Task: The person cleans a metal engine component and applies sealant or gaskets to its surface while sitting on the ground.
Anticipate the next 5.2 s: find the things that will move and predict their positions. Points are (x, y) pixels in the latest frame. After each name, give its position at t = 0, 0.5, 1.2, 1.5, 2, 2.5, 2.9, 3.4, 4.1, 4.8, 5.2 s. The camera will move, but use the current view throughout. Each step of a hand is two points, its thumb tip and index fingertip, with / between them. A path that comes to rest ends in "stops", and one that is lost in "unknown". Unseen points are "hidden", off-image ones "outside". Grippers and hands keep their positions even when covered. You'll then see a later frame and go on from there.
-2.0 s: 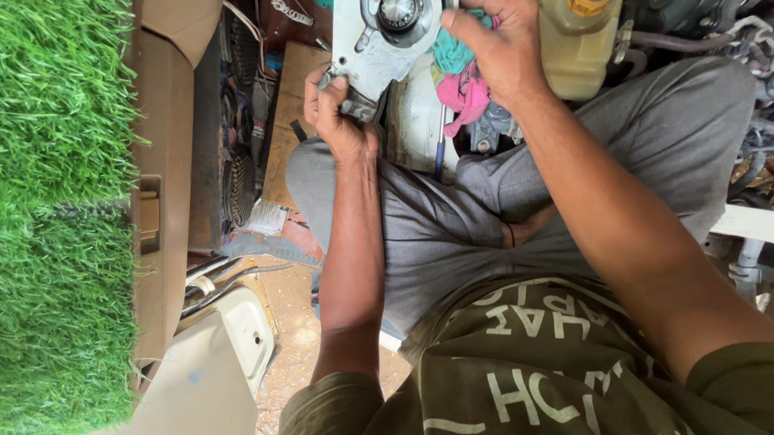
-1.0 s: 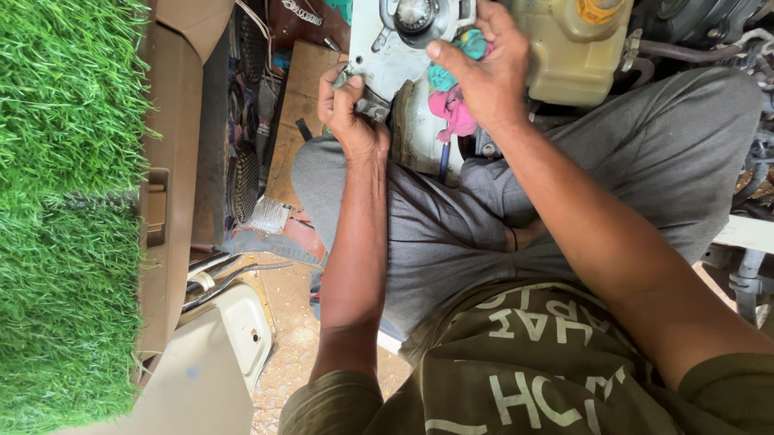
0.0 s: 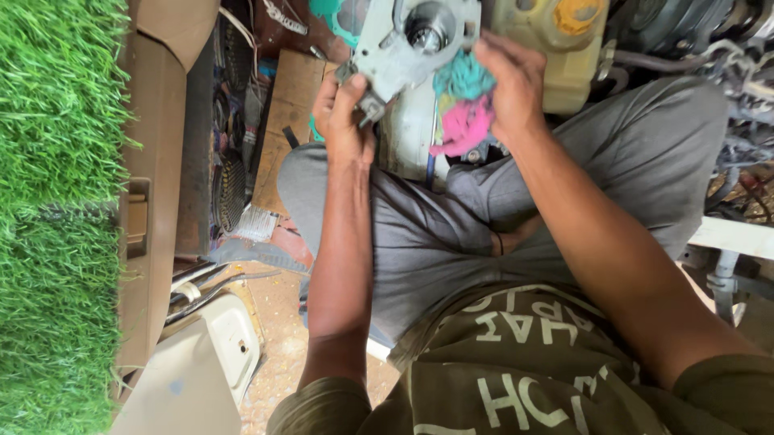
silver metal engine housing: (409, 51) (418, 77) (435, 107) (444, 137) (437, 62) (396, 82) (399, 99) (349, 90) (378, 89) (495, 150) (528, 139)
pink and teal rag: (463, 103) (527, 216) (489, 205) (489, 205) (489, 205) (489, 205) (492, 200) (496, 210) (501, 204) (499, 228) (499, 228)
left hand: (358, 81)/(358, 72) (364, 127)/(361, 104) (374, 146)/(374, 123) (390, 146)/(394, 120) (365, 76)/(389, 54) (335, 70)/(374, 48) (330, 79)/(372, 55) (275, 83)/(326, 44) (329, 78)/(361, 45) (444, 112)/(469, 112) (510, 101)/(501, 92)
right hand: (483, 47)/(473, 38) (534, 185)/(530, 188) (506, 142)/(502, 106) (500, 150)/(484, 129) (472, 116)/(467, 110) (461, 176)/(457, 137) (502, 199)/(503, 187) (496, 231)/(490, 210) (493, 240)/(494, 217) (571, 129)/(549, 136) (582, 134)/(545, 123)

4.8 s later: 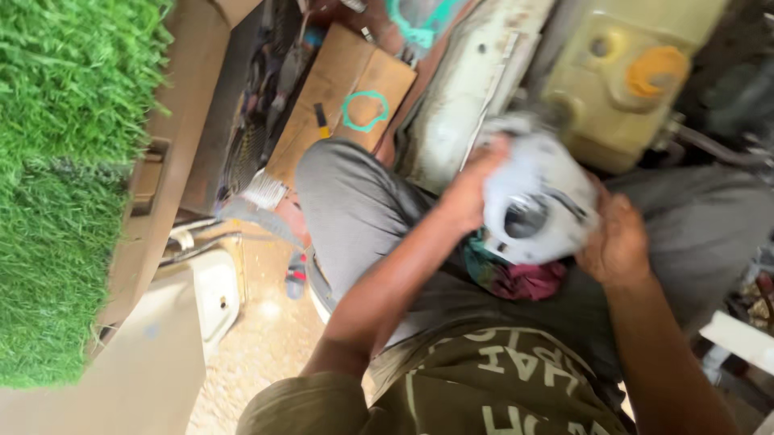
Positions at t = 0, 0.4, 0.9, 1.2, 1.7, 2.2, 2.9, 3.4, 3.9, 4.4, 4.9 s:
silver metal engine housing: (536, 193) (573, 194) (605, 164) (604, 182) (532, 202) (518, 214) (523, 207) (509, 217) (545, 202) (581, 184) (565, 189)
pink and teal rag: (514, 273) (514, 273) (520, 266) (500, 248) (500, 223) (486, 222) (479, 225) (478, 239) (460, 235) (502, 267) (526, 274)
left hand: (497, 141)/(521, 147) (568, 154)/(560, 138) (512, 240)/(506, 223) (472, 236)/(483, 215) (515, 212)/(500, 176) (500, 185)/(484, 184) (489, 207)/(461, 161) (511, 226)/(501, 203) (463, 208)/(449, 197) (483, 216)/(492, 223) (548, 260)/(528, 233)
right hand: (620, 196)/(594, 195) (630, 207)/(595, 182) (662, 195)/(629, 187) (658, 205)/(621, 175) (569, 218)/(542, 202) (545, 242)/(524, 222) (556, 233)/(533, 217) (546, 234)/(519, 221) (615, 220)/(556, 193) (652, 225)/(599, 181) (620, 231)/(578, 196)

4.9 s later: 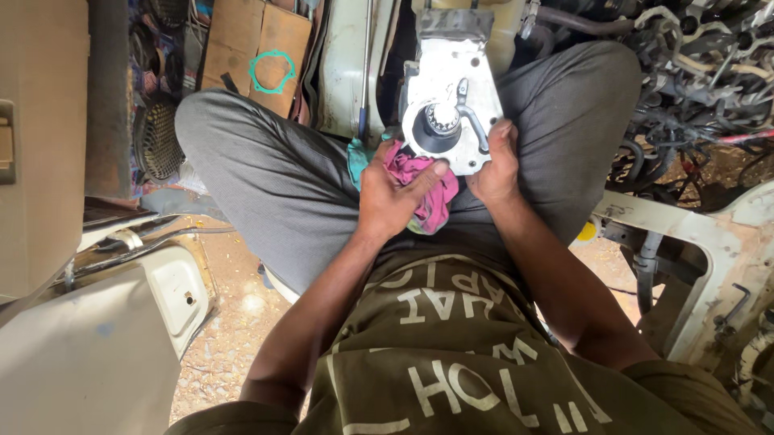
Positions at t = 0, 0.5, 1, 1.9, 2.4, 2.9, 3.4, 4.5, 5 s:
silver metal engine housing: (451, 94) (444, 100) (452, 92) (464, 91) (429, 117) (424, 125) (432, 126) (407, 110) (375, 127)
pink and teal rag: (414, 184) (406, 185) (404, 194) (374, 193) (387, 143) (345, 136) (352, 148) (388, 202) (403, 171)
left hand: (443, 168)/(422, 148) (414, 151)/(404, 149) (392, 165)/(394, 148) (361, 169)/(362, 162) (410, 135)/(390, 114) (361, 125)/(352, 99) (356, 133)/(344, 117) (362, 102)/(398, 87) (314, 129)/(352, 116)
right hand: (509, 123)/(468, 100) (500, 123)/(460, 101) (513, 114)/(468, 84) (520, 116)/(477, 86) (482, 131)/(446, 118) (481, 136)/(440, 127) (493, 135)/(459, 117) (446, 110)/(402, 82) (436, 122)/(408, 120)

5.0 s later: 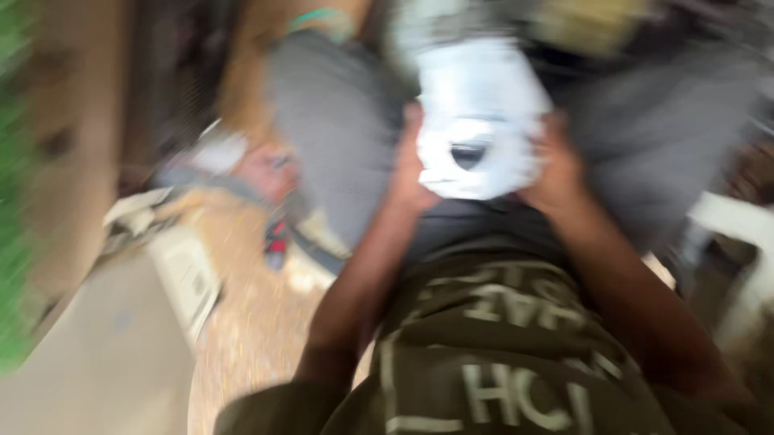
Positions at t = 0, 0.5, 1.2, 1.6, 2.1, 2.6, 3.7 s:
silver metal engine housing: (480, 117) (442, 99) (434, 86) (334, 36) (287, 41) (312, 32) (323, 13)
pink and teal rag: (501, 168) (500, 148) (511, 173) (485, 205) (503, 220) (517, 212) (528, 201)
left hand: (416, 110)/(456, 101) (388, 105)/(459, 96) (414, 84)/(471, 67) (280, 63)/(351, 25) (258, 90)/(316, 8) (276, 63)/(331, 0) (296, 36)/(323, 43)
right hand: (551, 121)/(513, 114) (499, 196)/(491, 165) (520, 215)/(528, 164) (523, 234)/(527, 218) (513, 243)/(523, 218) (534, 174)/(537, 155) outside

